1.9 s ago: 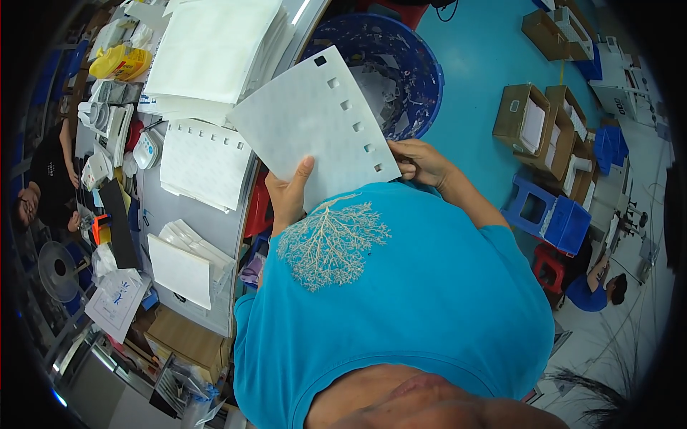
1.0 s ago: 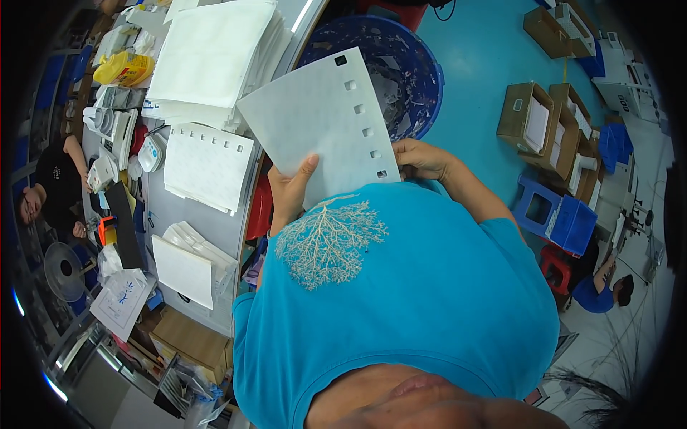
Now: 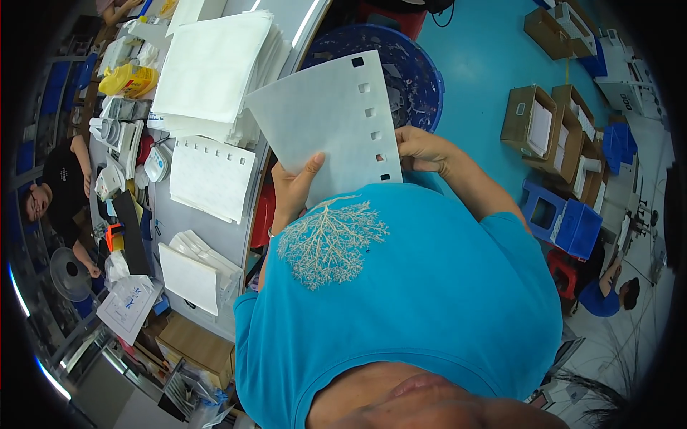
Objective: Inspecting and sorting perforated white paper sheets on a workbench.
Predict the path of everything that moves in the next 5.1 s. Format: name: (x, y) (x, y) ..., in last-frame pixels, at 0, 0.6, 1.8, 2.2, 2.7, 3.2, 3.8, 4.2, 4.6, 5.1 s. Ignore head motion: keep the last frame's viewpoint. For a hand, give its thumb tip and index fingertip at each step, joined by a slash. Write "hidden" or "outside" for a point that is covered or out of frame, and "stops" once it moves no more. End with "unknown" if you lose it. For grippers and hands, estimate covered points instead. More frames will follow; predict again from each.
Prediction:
bunch of white perforated paper sheets: (330, 129) (339, 131) (328, 132) (329, 133) (338, 137) (333, 133) (338, 133) (345, 136) stops
left hand: (321, 155)/(316, 147) (328, 160)/(325, 153) (320, 162)/(315, 153) (321, 160)/(316, 152) (325, 165)/(323, 157) (324, 162)/(320, 154) (328, 161)/(323, 152) (333, 163)/(329, 155) (336, 166)/(332, 159) (334, 160)/(331, 152)
right hand: (384, 153)/(370, 149) (384, 164)/(370, 160) (387, 154)/(373, 146) (382, 129)/(368, 128) (384, 142)/(371, 138) (381, 137)/(369, 133) (387, 117)/(372, 109) (396, 127)/(381, 123) (385, 130)/(378, 128) (393, 96)/(376, 95)

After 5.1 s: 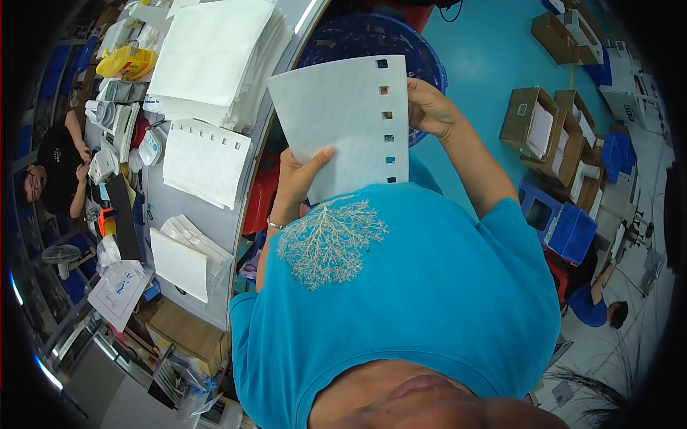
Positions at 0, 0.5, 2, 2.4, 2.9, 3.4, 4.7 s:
bunch of white perforated paper sheets: (346, 124) (319, 128) (208, 151) stops
bunch of white perforated paper sheets: (179, 264) (179, 264) (179, 264) (179, 268) (173, 272) (164, 256) (282, 166)
left hand: (331, 148)/(328, 140) (310, 158)/(306, 148) (198, 276)/(191, 285) (192, 284)/(188, 287) (176, 290)/(179, 292) (148, 264)/(145, 262) (260, 156)/(264, 146)
right hand: (395, 86)/(377, 84) (380, 97)/(374, 94) (193, 242)/(193, 234) (196, 247)/(196, 238) (194, 249)/(193, 239) (156, 224)/(161, 204) (303, 67)/(287, 75)

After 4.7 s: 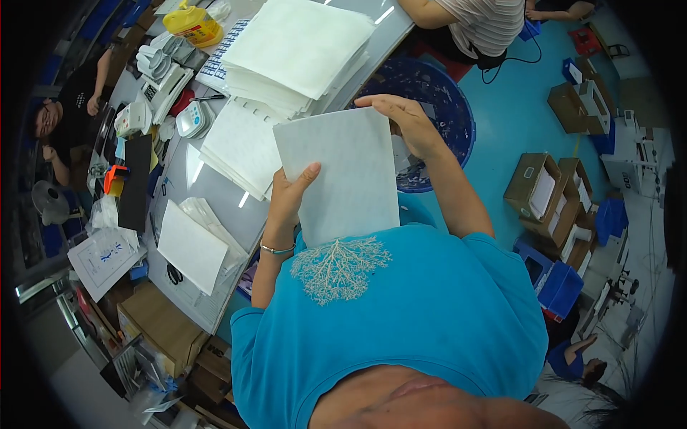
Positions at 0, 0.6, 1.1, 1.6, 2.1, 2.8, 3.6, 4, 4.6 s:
bunch of white perforated paper sheets: (341, 176) (378, 164) (369, 156) (377, 157) (384, 154) (379, 157) (379, 156) (385, 157) (389, 152)
left hand: (317, 163)/(316, 156) (358, 156)/(353, 148) (344, 142)/(343, 141) (358, 147)/(353, 143) (362, 142)/(358, 140) (358, 144)/(353, 141) (355, 144)/(349, 140) (360, 144)/(355, 140) (362, 142)/(357, 139)
right hand: (382, 96)/(361, 99) (410, 109)/(406, 110) (408, 128)/(402, 116) (407, 130)/(408, 118) (420, 141)/(415, 124) (412, 172)/(405, 162) (422, 141)/(404, 138) (412, 150)/(402, 141) (427, 141)/(412, 143)

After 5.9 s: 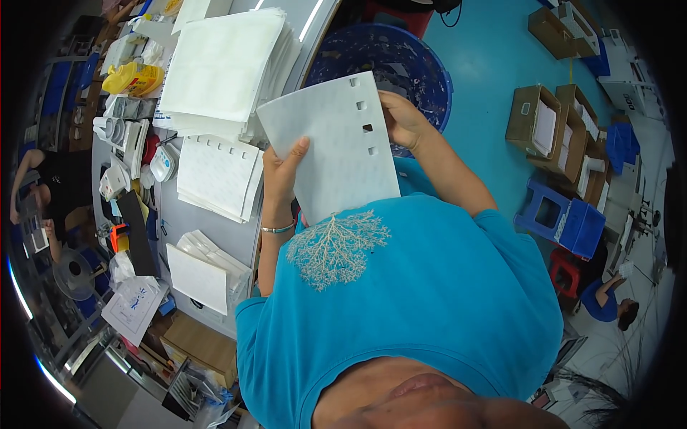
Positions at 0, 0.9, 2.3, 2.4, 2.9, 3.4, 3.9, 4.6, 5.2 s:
left hand: (305, 138)/(305, 132) (315, 148)/(312, 146) (309, 146)/(309, 142) (308, 144)/(306, 140) (313, 140)/(313, 134) (306, 143)/(305, 135) (325, 172)/(316, 153) (325, 171)/(319, 159) (329, 174)/(322, 162)
right hand: (367, 90)/(351, 93) (387, 116)/(371, 114) (382, 97)/(375, 99) (383, 98)/(374, 102) (386, 90)/(380, 79) (372, 142)/(369, 135) (375, 144)/(365, 126) (386, 170)/(370, 159) (382, 163)/(370, 157)

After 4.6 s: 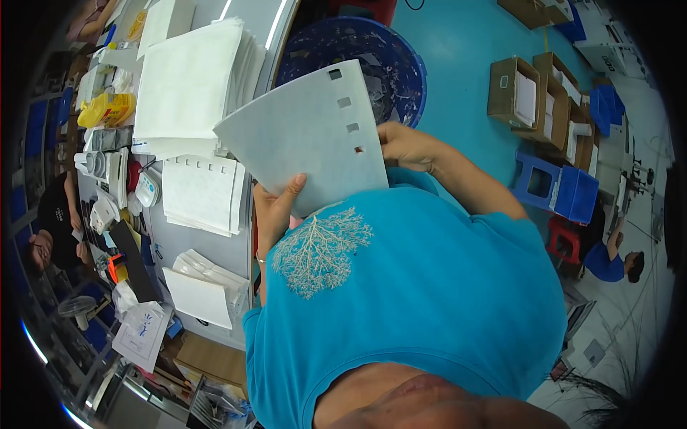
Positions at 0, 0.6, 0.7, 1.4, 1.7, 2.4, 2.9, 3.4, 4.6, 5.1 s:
bunch of white perforated paper sheets: (311, 139) (313, 140) (314, 140) (297, 142) (301, 141) (306, 144) (305, 144) (303, 144) (308, 144) (306, 139)
right hand: (364, 164)/(347, 155) (360, 158)/(348, 152) (360, 144)/(352, 135) (383, 152)/(377, 144) (386, 130)/(382, 122) (362, 159)/(354, 151) (362, 156)/(350, 147) (368, 167)/(362, 147) (381, 176)/(363, 169) (386, 169)/(369, 165)

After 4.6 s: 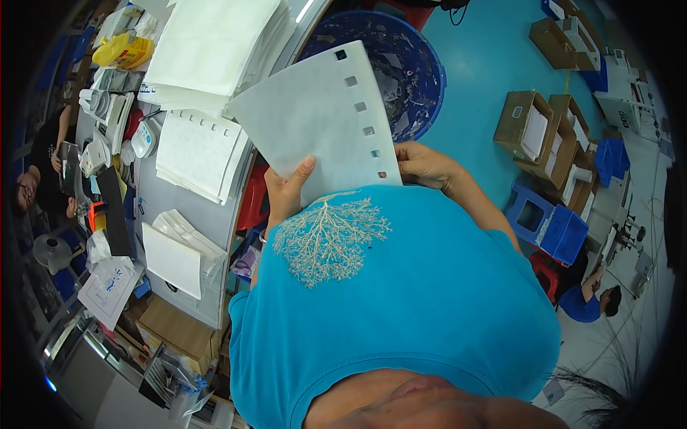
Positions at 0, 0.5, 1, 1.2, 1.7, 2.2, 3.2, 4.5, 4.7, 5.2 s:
bunch of white perforated paper sheets: (320, 123) (318, 118) (322, 125) (319, 125) (318, 124) (317, 115) (337, 124) (277, 145) (257, 162) (186, 137)
left hand: (312, 158)/(301, 142) (312, 151)/(304, 138) (317, 164)/(307, 147) (314, 161)/(303, 146) (309, 158)/(300, 147) (309, 142)/(299, 129) (320, 151)/(316, 141) (273, 168)/(263, 160) (253, 182)/(250, 175) (193, 258)/(172, 266)
right hand: (386, 171)/(368, 161) (393, 165)/(374, 158) (380, 159)/(369, 157) (381, 161)/(371, 159) (378, 156)/(369, 155) (378, 125)/(362, 124) (395, 150)/(377, 145) (315, 130)/(309, 126) (294, 145)/(298, 140) (248, 150)/(243, 141)

